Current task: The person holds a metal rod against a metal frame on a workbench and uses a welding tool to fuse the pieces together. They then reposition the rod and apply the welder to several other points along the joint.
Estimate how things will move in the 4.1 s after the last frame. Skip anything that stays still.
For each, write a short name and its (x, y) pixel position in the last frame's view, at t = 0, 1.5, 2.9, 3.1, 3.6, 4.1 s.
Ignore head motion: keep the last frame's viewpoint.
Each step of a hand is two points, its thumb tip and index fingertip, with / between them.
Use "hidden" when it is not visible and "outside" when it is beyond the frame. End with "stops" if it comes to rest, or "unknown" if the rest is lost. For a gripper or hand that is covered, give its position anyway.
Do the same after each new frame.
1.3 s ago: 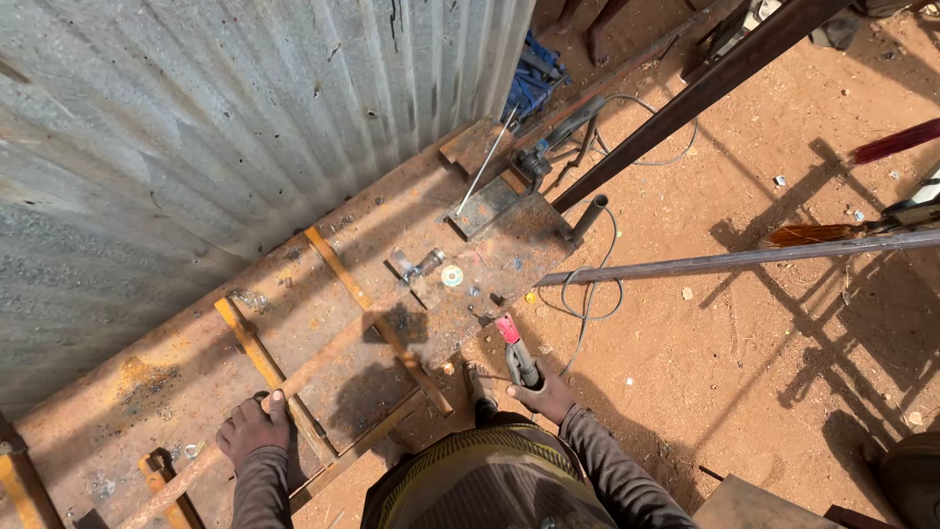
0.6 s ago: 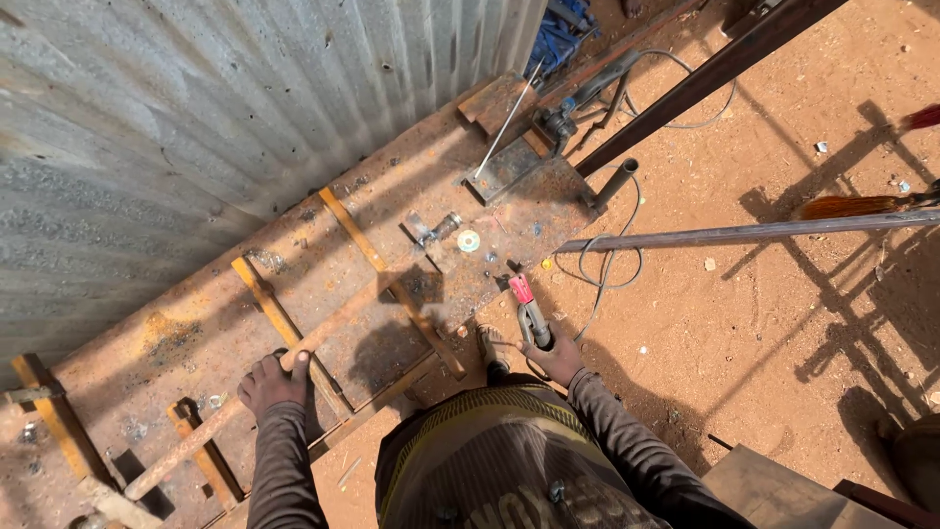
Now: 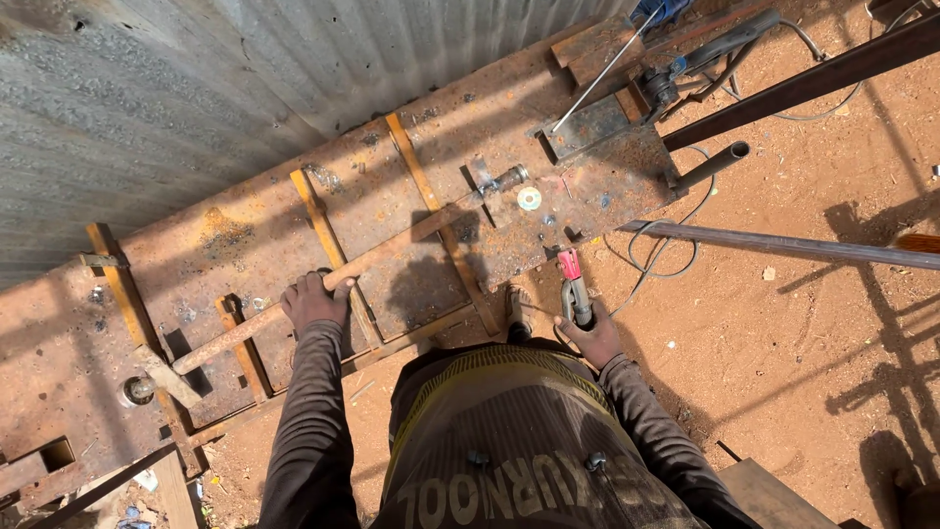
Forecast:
welding electrode holder with red tip: (576, 288) (570, 272) (561, 276) (561, 278) (562, 281) (564, 288)
right hand: (557, 320)/(577, 313) (550, 303)/(568, 288) (541, 311)/(560, 294) (541, 313)/(561, 294) (543, 317)/(561, 298) (546, 321)/(568, 310)

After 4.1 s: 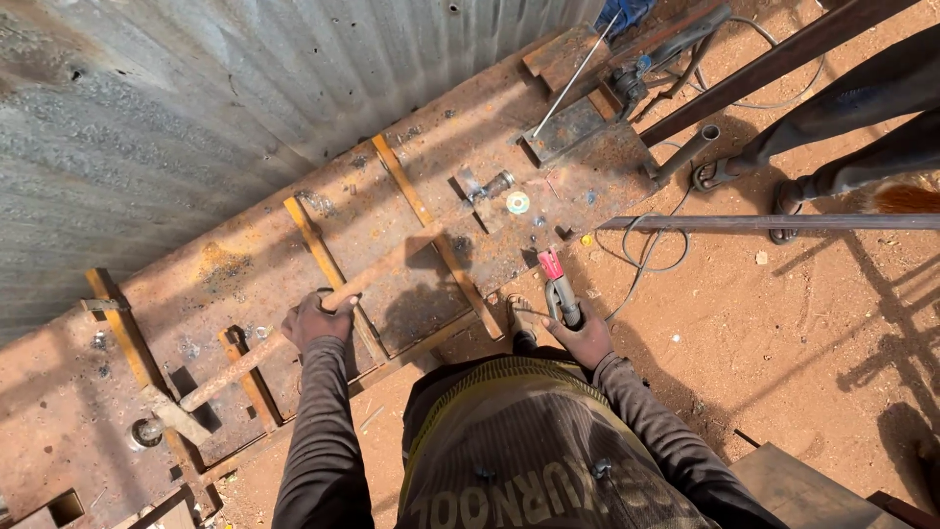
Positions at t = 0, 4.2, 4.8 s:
welding electrode holder with red tip: (560, 288) (580, 210) (654, 295)
rusty metal rod with end plates and bearings: (332, 303) (271, 403) (330, 314)
left hand: (353, 300)/(327, 297) (306, 385)/(281, 389) (386, 296)/(373, 279)
right hand: (546, 322)/(566, 310) (581, 244)/(587, 238) (635, 323)/(649, 318)

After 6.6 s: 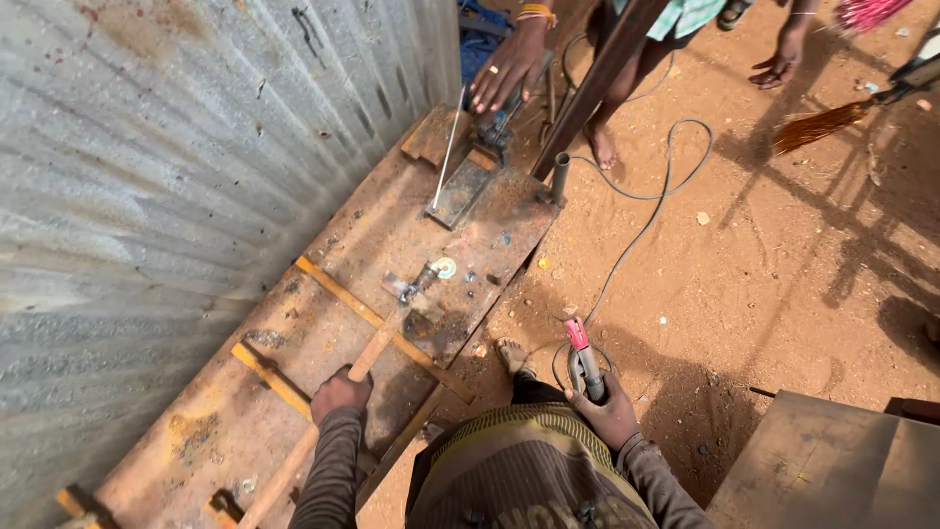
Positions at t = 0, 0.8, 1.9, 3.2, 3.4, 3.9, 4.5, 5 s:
welding electrode holder with red tip: (585, 360) (600, 351) (598, 362) (834, 361) (805, 347) (653, 307) (480, 301) (430, 282)
rusty metal rod with end plates and bearings: (335, 404) (289, 423) (304, 429) (335, 393) (338, 389) (334, 395) (301, 437) (300, 445)
left hand: (366, 367)/(355, 370) (329, 385)/(313, 381) (344, 395)/(320, 394) (358, 369)/(346, 370) (359, 366)/(347, 368) (360, 365)/(349, 367) (350, 390)/(327, 379) (349, 395)/(327, 388)
right hand: (569, 392)/(587, 383) (587, 383)/(602, 375) (586, 394)/(603, 387) (782, 360)/(798, 373) (757, 349)/(771, 362) (630, 336)/(642, 339) (486, 334)/(494, 288) (439, 315)/(437, 271)

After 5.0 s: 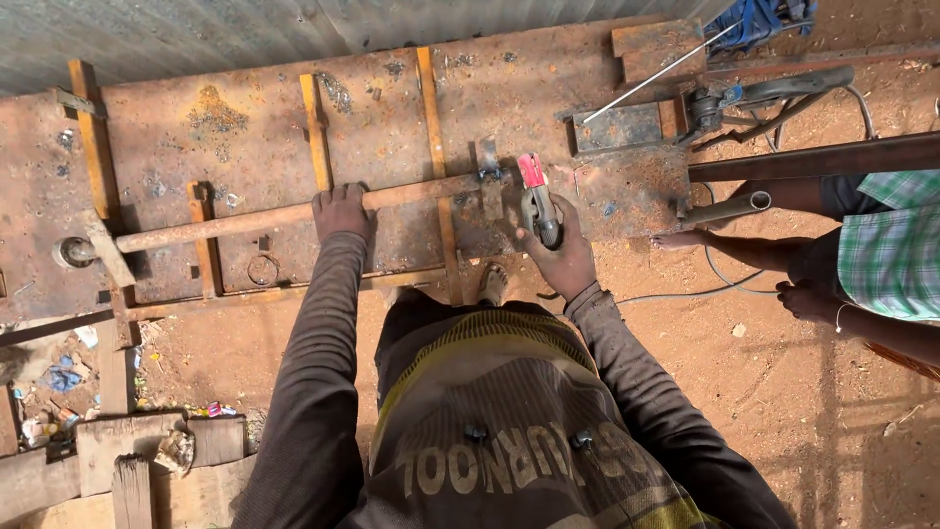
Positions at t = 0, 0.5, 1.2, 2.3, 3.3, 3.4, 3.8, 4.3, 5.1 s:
welding electrode holder with red tip: (539, 200) (521, 217) (503, 218) (498, 213) (499, 213) (496, 212) (510, 212) (486, 215) (503, 210)
right hand: (519, 235)/(553, 196) (499, 251)/(539, 215) (474, 247)/(519, 222) (474, 242)/(517, 214) (476, 246)/(515, 216) (473, 249)/(513, 215) (482, 242)/(524, 217) (473, 252)/(495, 219) (478, 240)/(518, 215)

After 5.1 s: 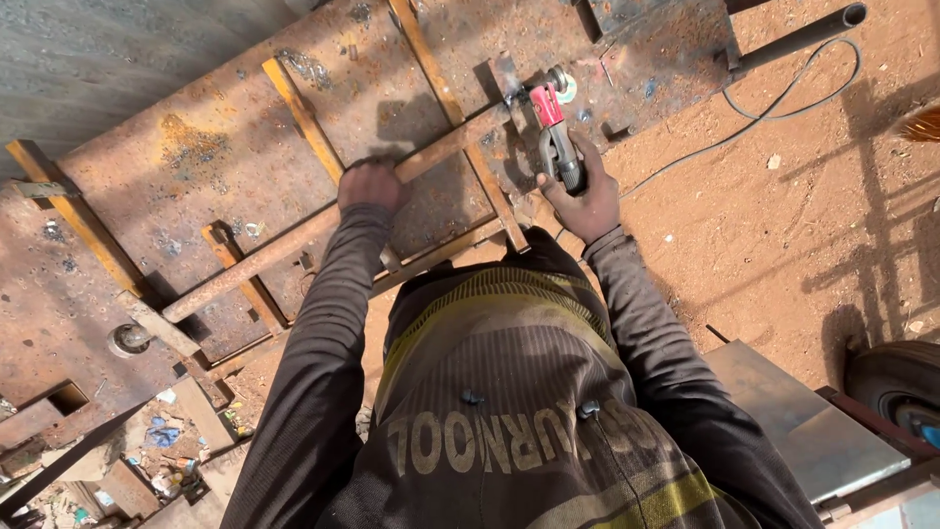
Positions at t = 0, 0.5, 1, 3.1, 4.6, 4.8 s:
welding electrode holder with red tip: (557, 137) (550, 141) (553, 142) hidden outside outside
rusty metal rod with end plates and bearings: (338, 213) (339, 216) (338, 218) (459, 169) stops
left hand: (398, 179)/(391, 173) (399, 183)/(393, 171) (404, 184)/(392, 175) (568, 219)/(548, 205) (737, 59)/(697, 44) (883, 15)/(862, 12)

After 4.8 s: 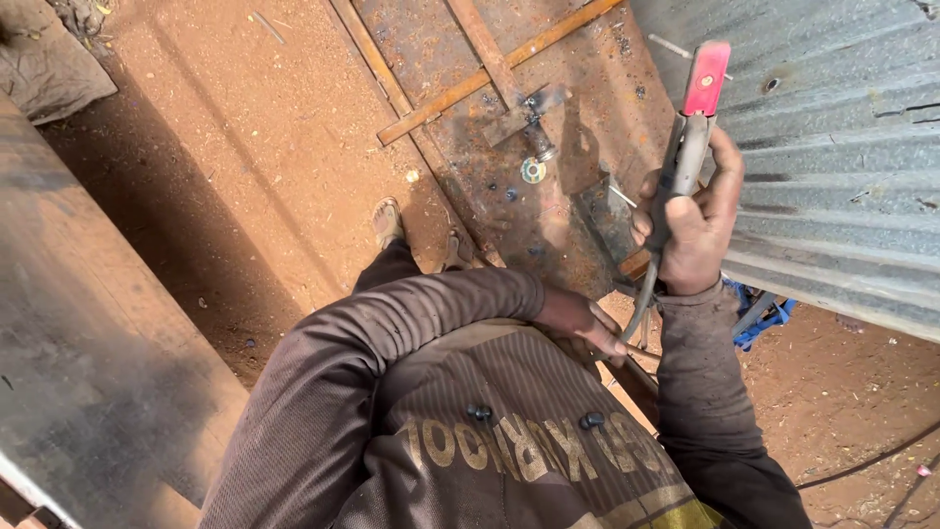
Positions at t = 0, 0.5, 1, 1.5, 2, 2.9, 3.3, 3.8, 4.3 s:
welding electrode holder with red tip: (687, 144) (556, 158) (555, 150) (553, 150) (554, 156) (550, 146) stops
left hand: (614, 339)/(609, 343) (557, 233)/(556, 205) (543, 215)/(550, 193) (542, 218)/(550, 202) (540, 220)/(547, 194) (538, 227)/(546, 197) (536, 228)/(547, 191) (536, 228)/(548, 189) (533, 229)/(545, 182)
right hand: (666, 195)/(703, 134) (540, 202)/(572, 153) (541, 189)/(574, 148) (539, 186)/(573, 145) (541, 184)/(573, 149) (536, 184)/(568, 143) stops

